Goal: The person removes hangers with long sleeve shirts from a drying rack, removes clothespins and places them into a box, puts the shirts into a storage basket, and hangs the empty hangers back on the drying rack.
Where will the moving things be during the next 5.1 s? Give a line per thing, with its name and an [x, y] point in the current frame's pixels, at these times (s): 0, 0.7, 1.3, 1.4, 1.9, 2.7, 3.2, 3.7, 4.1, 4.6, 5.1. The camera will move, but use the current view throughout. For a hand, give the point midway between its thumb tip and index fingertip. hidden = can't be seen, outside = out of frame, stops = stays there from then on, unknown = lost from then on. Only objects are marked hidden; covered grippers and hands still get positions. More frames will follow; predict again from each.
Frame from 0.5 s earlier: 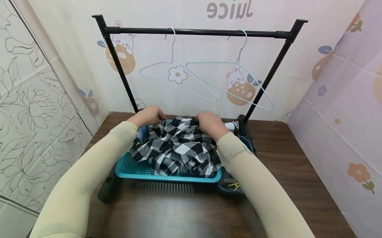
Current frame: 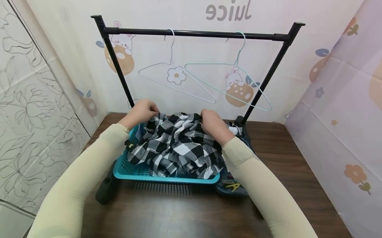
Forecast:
black and white checkered shirt: [178, 145] [175, 147] [175, 147] [176, 147] [175, 150] [175, 149] [175, 147] [174, 156] stops
left hand: [163, 114] [165, 116] [168, 152] [169, 154] [177, 132] [178, 122] [174, 117] [169, 149] [168, 156] [169, 146] [168, 151]
right hand: [209, 120] [179, 121] [175, 158] [175, 158] [186, 130] [202, 123] [197, 121] [187, 155] [192, 163] [191, 154] [196, 159]

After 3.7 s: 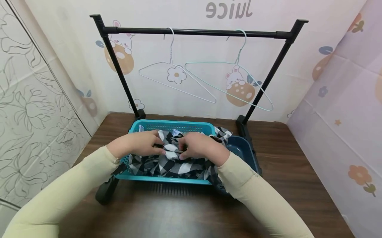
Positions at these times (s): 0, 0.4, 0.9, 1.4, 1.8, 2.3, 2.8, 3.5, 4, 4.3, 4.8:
right hand: [187, 155] [192, 163] [191, 154] [196, 159] [195, 155] [201, 162] [200, 159] [226, 141] [215, 123] [186, 140] [189, 161]

